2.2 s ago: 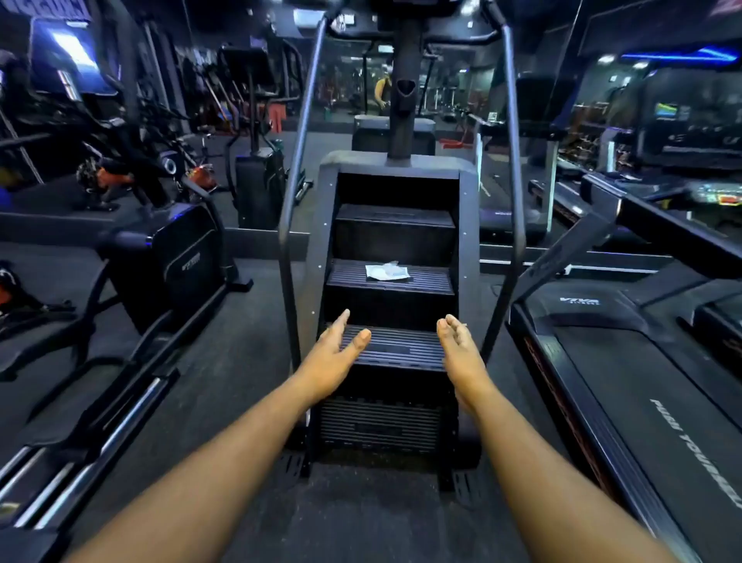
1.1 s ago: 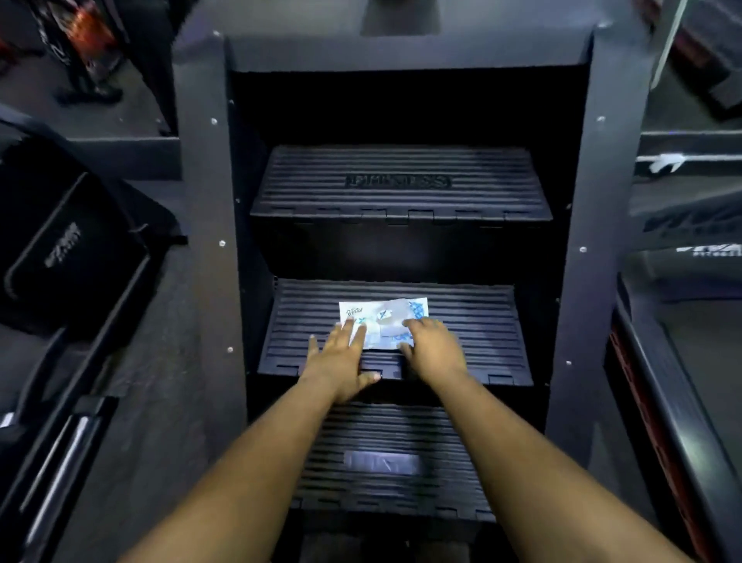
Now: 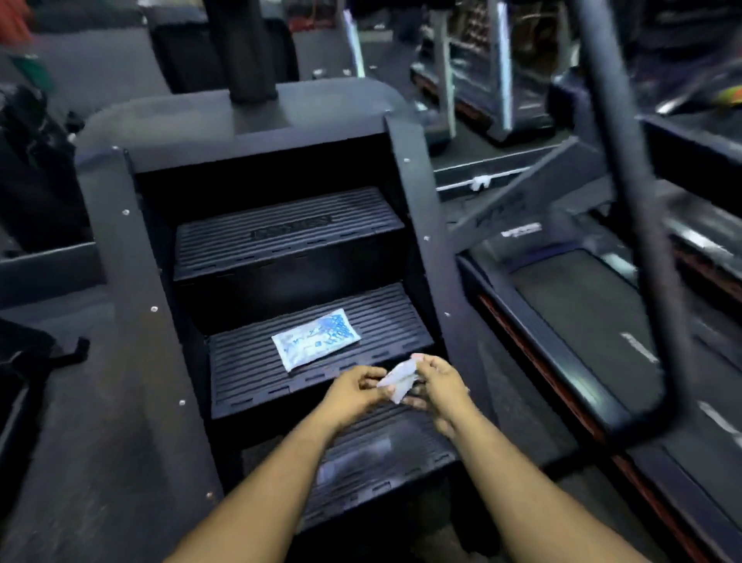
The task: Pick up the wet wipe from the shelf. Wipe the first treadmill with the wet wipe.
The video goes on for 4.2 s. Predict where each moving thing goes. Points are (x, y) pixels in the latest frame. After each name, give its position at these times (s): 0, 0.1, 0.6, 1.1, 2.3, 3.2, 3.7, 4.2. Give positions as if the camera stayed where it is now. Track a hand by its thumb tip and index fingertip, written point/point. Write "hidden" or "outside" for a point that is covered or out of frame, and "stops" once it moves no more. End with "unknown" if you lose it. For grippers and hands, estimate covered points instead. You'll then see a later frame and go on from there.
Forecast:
white wet wipe: (400, 378) (432, 423) outside outside outside outside outside outside
left hand: (393, 394)/(389, 382) (414, 423)/(416, 425) outside outside outside outside outside outside
right hand: (416, 366)/(409, 362) (451, 417)/(440, 403) outside outside outside outside outside outside

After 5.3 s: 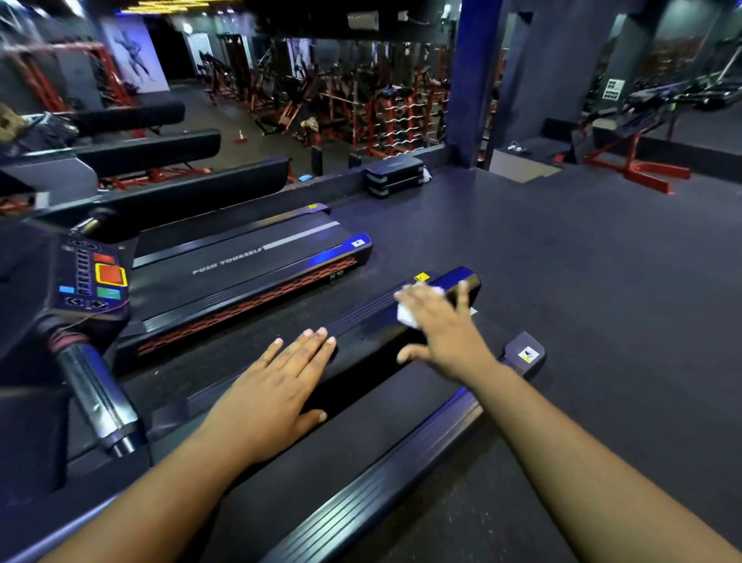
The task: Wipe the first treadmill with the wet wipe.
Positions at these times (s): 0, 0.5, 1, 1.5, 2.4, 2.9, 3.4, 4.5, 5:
white wet wipe: (416, 309) (390, 324) (375, 328) (373, 338) (408, 344) (345, 352) (296, 370) (240, 448) (275, 442)
left hand: (323, 423)/(325, 341) (295, 437)/(301, 352) (299, 429)/(302, 346) (295, 431)/(300, 347) (296, 430)/(301, 347) (295, 426)/(295, 343) (235, 477)/(229, 379) (185, 513)/(138, 410) (187, 517)/(162, 406)
right hand: (393, 352)/(398, 291) (352, 372)/(373, 308) (361, 326)/(371, 307) (323, 360)/(391, 317) (383, 334)/(427, 336) (301, 388)/(332, 323) (258, 399)/(289, 359) (188, 515)/(250, 408) (210, 495)/(287, 401)

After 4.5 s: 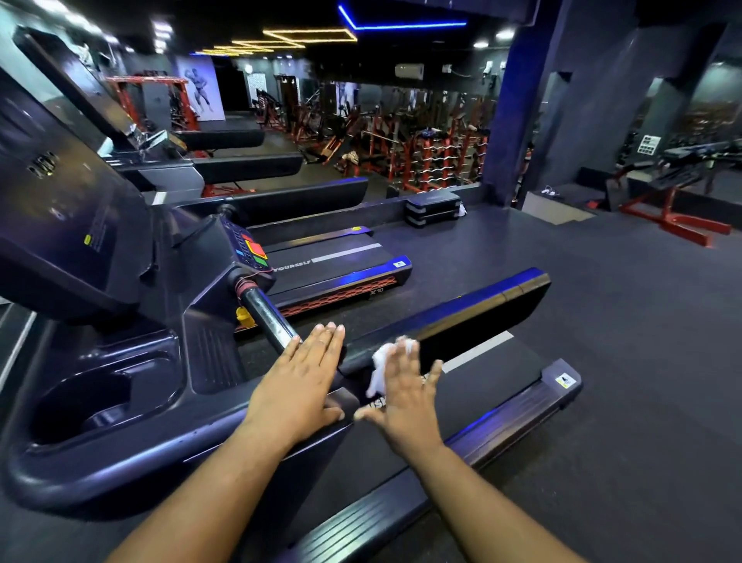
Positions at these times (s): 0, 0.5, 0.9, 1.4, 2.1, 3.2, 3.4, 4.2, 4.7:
white wet wipe: (388, 364) (408, 367) (403, 335) (448, 310) (525, 282) (524, 292) (515, 286) (485, 300) (406, 335)
left hand: (350, 403)/(336, 320) (347, 409)/(343, 324) (347, 413)/(344, 332) (393, 381)/(384, 312) (459, 345)/(456, 287) (455, 345)/(459, 289) (454, 345)/(457, 290) (379, 390)/(390, 323) (323, 414)/(312, 339)
right hand: (353, 404)/(393, 340) (363, 396)/(414, 341) (381, 364)/(397, 318) (433, 330)/(443, 295) (495, 313)/(505, 274) (497, 304)/(519, 280) (485, 304)/(489, 283) (449, 322)/(465, 294) (354, 373)/(390, 324)

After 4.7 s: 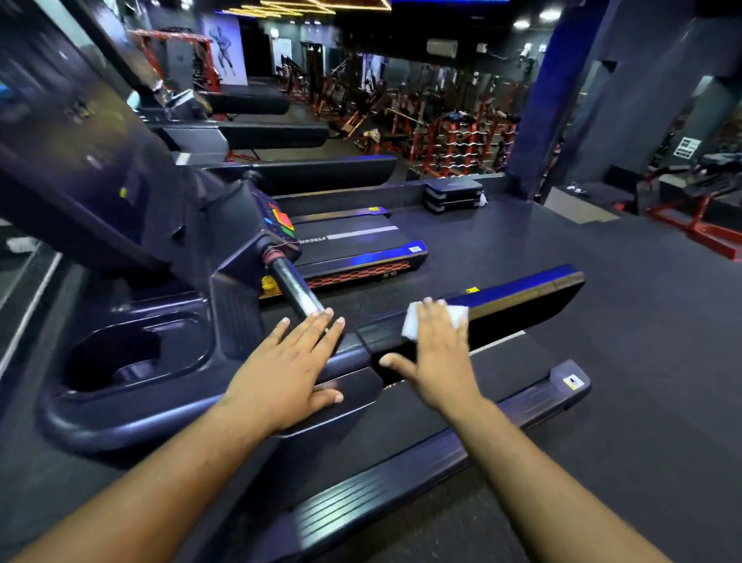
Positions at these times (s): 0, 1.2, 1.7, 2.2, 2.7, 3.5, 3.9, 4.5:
white wet wipe: (432, 320) (288, 370) (213, 386) (146, 377) (135, 356) (61, 395) (81, 424) (178, 369)
left hand: (343, 392)/(336, 316) (182, 452)/(174, 356) (68, 468)/(85, 338) (15, 457)/(83, 320) (31, 435)/(90, 317) (8, 436)/(88, 315) (19, 441)/(90, 319) (26, 437)/(90, 318)
right hand: (378, 354)/(414, 308) (238, 443)/(271, 357) (135, 454)/(210, 366) (60, 426)/(183, 344) (45, 410)/(165, 335) outside/(52, 391) outside/(83, 409) (79, 399)/(194, 352)

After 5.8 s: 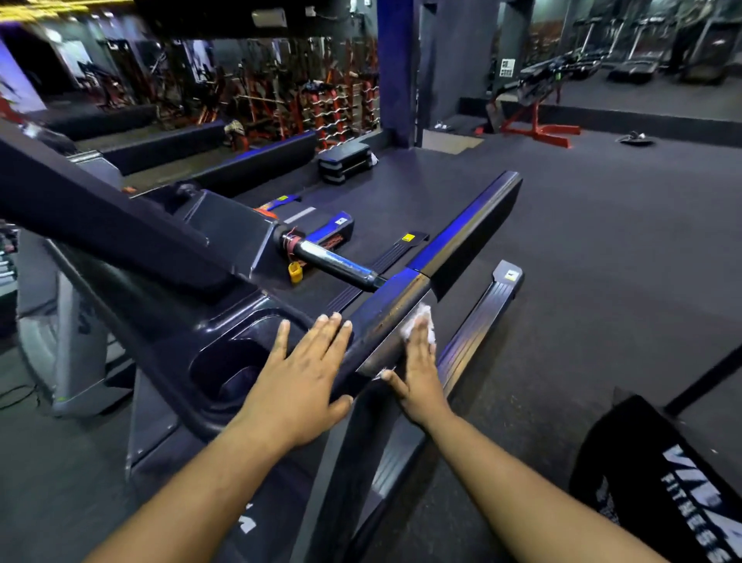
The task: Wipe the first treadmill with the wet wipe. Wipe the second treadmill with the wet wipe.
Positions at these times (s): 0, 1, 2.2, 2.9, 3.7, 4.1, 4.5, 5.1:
white wet wipe: (419, 327) (436, 246) (471, 231) (500, 192) (493, 199) (535, 203) (586, 187) (634, 176)
left hand: (352, 392)/(345, 317) (394, 347)/(375, 281) (452, 286)/(437, 229) (479, 246)/(462, 199) (485, 242)/(473, 198) (537, 211)/(516, 184) (582, 188)/(578, 187) (637, 169)/(640, 170)
right hand: (375, 365)/(421, 318) (403, 288)/(401, 258) (459, 279)/(464, 226) (491, 231)/(483, 195) (499, 208)/(493, 190) (531, 195)/(527, 192) (590, 187)/(587, 185) (655, 165)/(653, 169)

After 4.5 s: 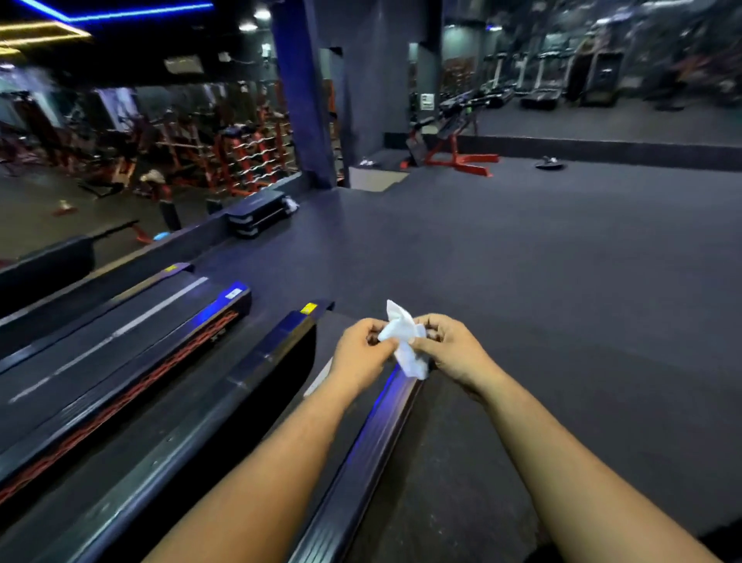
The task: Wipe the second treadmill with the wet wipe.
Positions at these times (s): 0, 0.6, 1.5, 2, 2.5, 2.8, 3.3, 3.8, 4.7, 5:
white wet wipe: (405, 339) (499, 282) (506, 204) (473, 182) (438, 144) (404, 145) (338, 172) (282, 214) (245, 216) (246, 236)
left hand: (396, 344)/(394, 337) (502, 270)/(507, 270) (503, 207)/(501, 200) (467, 174)/(472, 178) (434, 146)/(436, 140) (397, 147)/(399, 138) (338, 171)/(337, 174) (281, 214)/(278, 218) (263, 221)/(259, 215) (294, 267)/(289, 275)
right hand: (407, 341)/(409, 333) (519, 269)/(519, 272) (499, 188)/(509, 195) (472, 174)/(473, 184) (441, 141)/(438, 140) (408, 141)/(407, 140) (335, 165)/(329, 161) (270, 204)/(270, 206) (236, 212)/(236, 220) (236, 241)/(237, 231)

